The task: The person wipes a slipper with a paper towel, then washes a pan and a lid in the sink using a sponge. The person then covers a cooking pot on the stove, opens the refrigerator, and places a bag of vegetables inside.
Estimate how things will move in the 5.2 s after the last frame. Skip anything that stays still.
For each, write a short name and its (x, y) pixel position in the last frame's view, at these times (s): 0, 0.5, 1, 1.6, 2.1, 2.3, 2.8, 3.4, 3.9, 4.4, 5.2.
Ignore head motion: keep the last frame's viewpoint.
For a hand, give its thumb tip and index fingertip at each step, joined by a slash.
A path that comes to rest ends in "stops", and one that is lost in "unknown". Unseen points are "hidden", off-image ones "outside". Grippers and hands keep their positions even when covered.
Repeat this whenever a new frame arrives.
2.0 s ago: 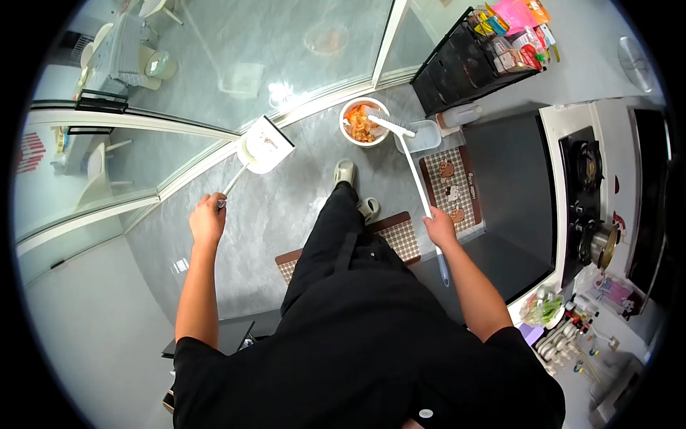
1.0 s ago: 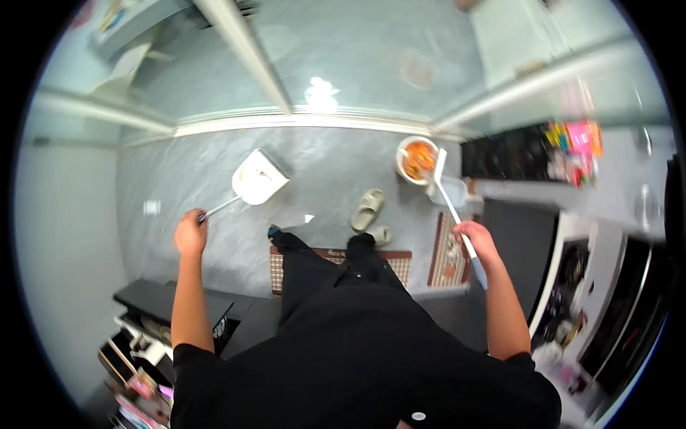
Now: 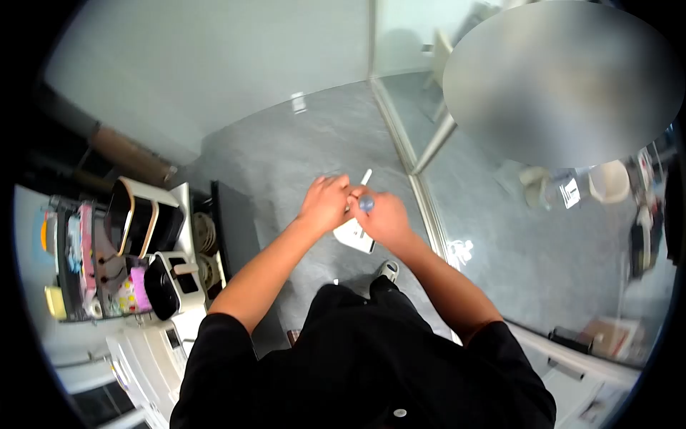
white long-handled dustpan: (355, 235) (263, 107) (227, 53) (183, 95) (178, 101) (184, 104) (202, 102) hidden hidden hidden hidden
white broom with blue grip: (361, 193) (254, 71) (204, 54) (172, 97) (162, 107) (164, 114) (191, 102) hidden hidden hidden hidden
left hand: (350, 205)/(352, 196) (261, 91)/(260, 82) (215, 67)/(213, 68) (177, 102)/(177, 103) (164, 114)/(162, 113) (160, 119)/(158, 121) (208, 113)/(207, 116) (334, 103)/(333, 104) (444, 244)/(443, 240) (419, 323)/(419, 317) outside
right hand: (351, 207)/(353, 199) (250, 82)/(259, 86) (208, 60)/(209, 57) (295, 95)/(306, 78) (251, 87)/(261, 80) (253, 95)/(264, 89) (267, 126)/(272, 131) (313, 219)/(321, 227) (291, 331)/(293, 338) outside (129, 399)/(126, 398)

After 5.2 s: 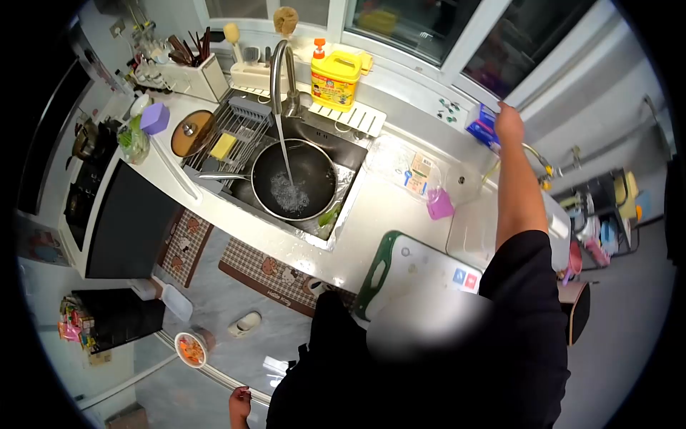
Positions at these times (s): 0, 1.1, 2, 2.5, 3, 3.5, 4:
beige slide slipper: (244, 324) (244, 324) (244, 324) (244, 324) (244, 324) (230, 339) (183, 381)
white paper towel: hidden (229, 312) (194, 361) (187, 316) (225, 301) (212, 314) (173, 362)
metal faucet handle: (303, 101) (303, 101) (318, 123) (224, 157) hidden hidden hidden
left hand: (243, 388)/(245, 386) (237, 348)/(224, 328) (186, 361)/(186, 352) (184, 319)/(184, 316) (222, 324)/(229, 322) (229, 338)/(232, 339) (183, 371)/(183, 373)
right hand: (502, 111)/(501, 102) (236, 304)/(235, 304) (321, 117)/(319, 116) (245, 226)/(250, 230) (223, 297)/(225, 295) (211, 313)/(210, 308) (174, 355)/(169, 357)

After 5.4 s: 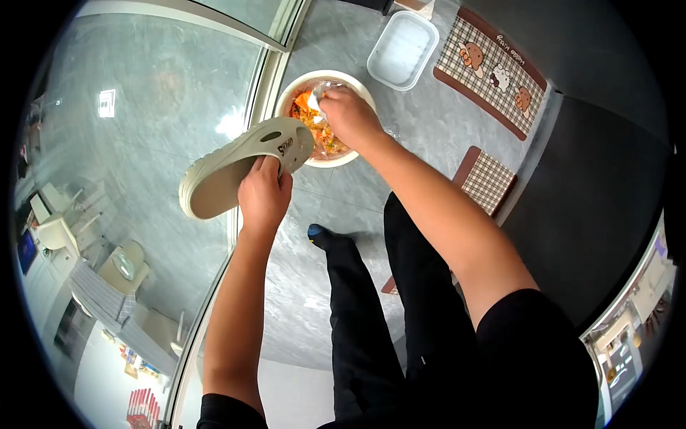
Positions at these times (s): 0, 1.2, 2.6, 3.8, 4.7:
beige slide slipper: (247, 166) (258, 176) (271, 190) stops
white paper towel: (317, 100) (306, 120) (318, 112) (297, 150) (318, 130)
left hand: (284, 173)/(278, 167) (291, 164)/(284, 167) (276, 192)/(274, 192) stops
right hand: (331, 113)/(324, 110) (311, 130)/(314, 126) (324, 120)/(328, 111) (307, 144)/(297, 132) (310, 124)/(314, 115)

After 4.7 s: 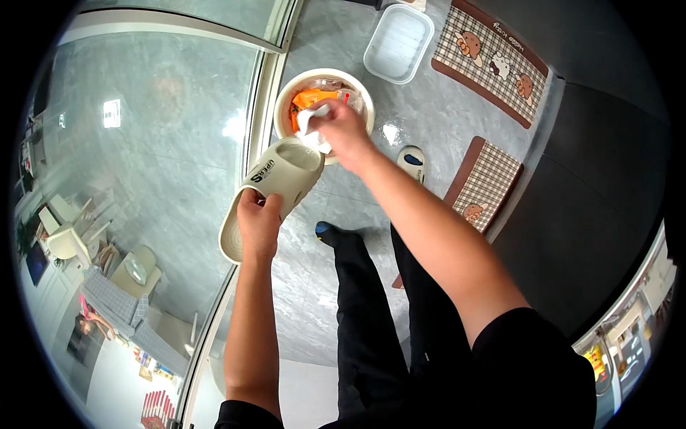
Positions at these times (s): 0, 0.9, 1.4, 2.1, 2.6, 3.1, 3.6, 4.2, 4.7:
beige slide slipper: (270, 193) (260, 202) (261, 201) (274, 187) (284, 168) (259, 192) (263, 196) (250, 196) (256, 202)
white paper towel: (313, 129) (306, 145) (303, 145) (286, 159) (338, 124) (312, 155) (303, 154) (304, 151) (294, 161)
left hand: (276, 195)/(274, 192) (290, 195)/(284, 199) (283, 193)/(282, 197) (262, 178)/(265, 180) (270, 192)/(270, 184) (282, 191)/(278, 186) (277, 200)/(273, 193) (289, 204)/(279, 207) (289, 211)/(286, 198)
right hand: (305, 124)/(309, 114) (316, 148)/(312, 140) (304, 154)/(307, 144) (299, 169)/(289, 158) (339, 130)/(337, 117) (320, 153)/(308, 147) (310, 150)/(302, 141) (308, 152)/(299, 148) (300, 143)/(280, 147)

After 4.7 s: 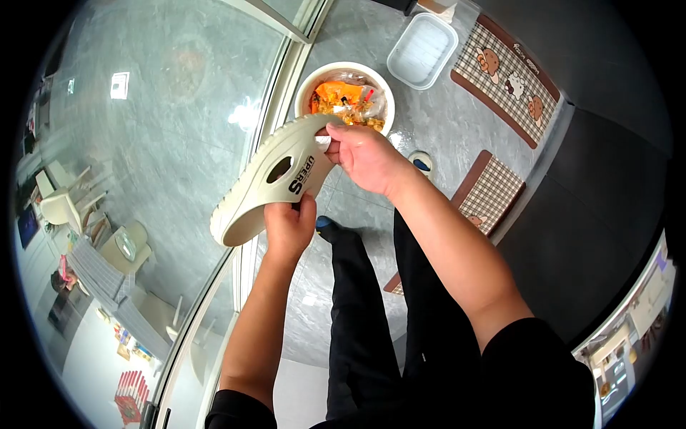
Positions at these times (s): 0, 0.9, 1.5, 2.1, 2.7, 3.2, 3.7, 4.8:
beige slide slipper: (274, 179) (289, 169) (272, 165) (249, 189) (283, 207) (290, 217) (309, 212) (306, 221)
white paper towel: (323, 140) (359, 128) (381, 122) (392, 139) (370, 191) (361, 123) (311, 181) (314, 225)
left hand: (307, 193)/(306, 179) (302, 185)/(291, 170) (278, 212)/(279, 206) (288, 219)/(281, 205) (265, 206)/(251, 187) (267, 206)/(258, 211) (296, 204)/(289, 213) (286, 216)/(278, 227)
right hand: (332, 124)/(310, 126) (338, 179)/(346, 175) (390, 143)/(384, 131) (412, 133)/(411, 124) (359, 173)/(343, 165) (348, 123)/(349, 106) (320, 192)/(308, 173) (318, 213)/(312, 213)

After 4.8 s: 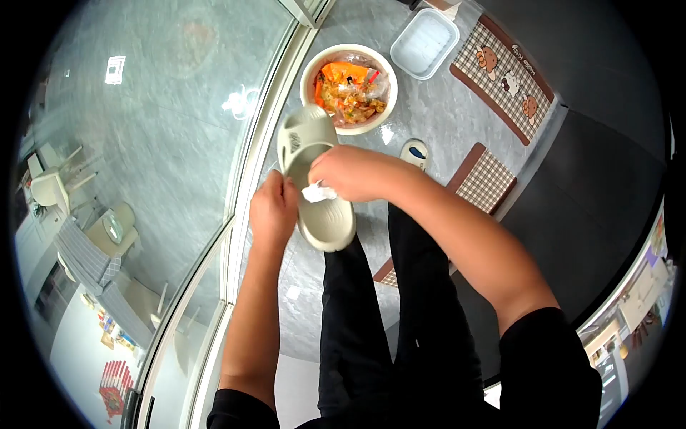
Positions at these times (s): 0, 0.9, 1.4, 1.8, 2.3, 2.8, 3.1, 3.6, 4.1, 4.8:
beige slide slipper: (316, 179) (318, 166) (306, 172) (307, 189) (297, 207) (330, 205) (339, 202) (351, 176) (351, 176) hidden
white paper towel: (318, 192) (378, 113) (383, 101) (347, 114) (383, 97) (320, 82) (320, 82) (320, 82) hidden hidden
left hand: (291, 180)/(283, 191) (273, 169)/(273, 186) (258, 197)/(252, 196) (259, 207)/(254, 207) (261, 225)/(257, 228) (312, 212)/(307, 209) (324, 210)/(317, 199) (291, 286)/(284, 281) (256, 348)/(251, 343) (463, 357)/(453, 352)
right hand: (325, 177)/(319, 177) (394, 108)/(375, 107) (401, 93)/(392, 83) (340, 121)/(345, 110) (382, 98)/(389, 89) (398, 147)/(399, 130) (428, 206)/(428, 194) (465, 322)/(466, 322) (483, 360)/(482, 352) (514, 360)/(507, 358)

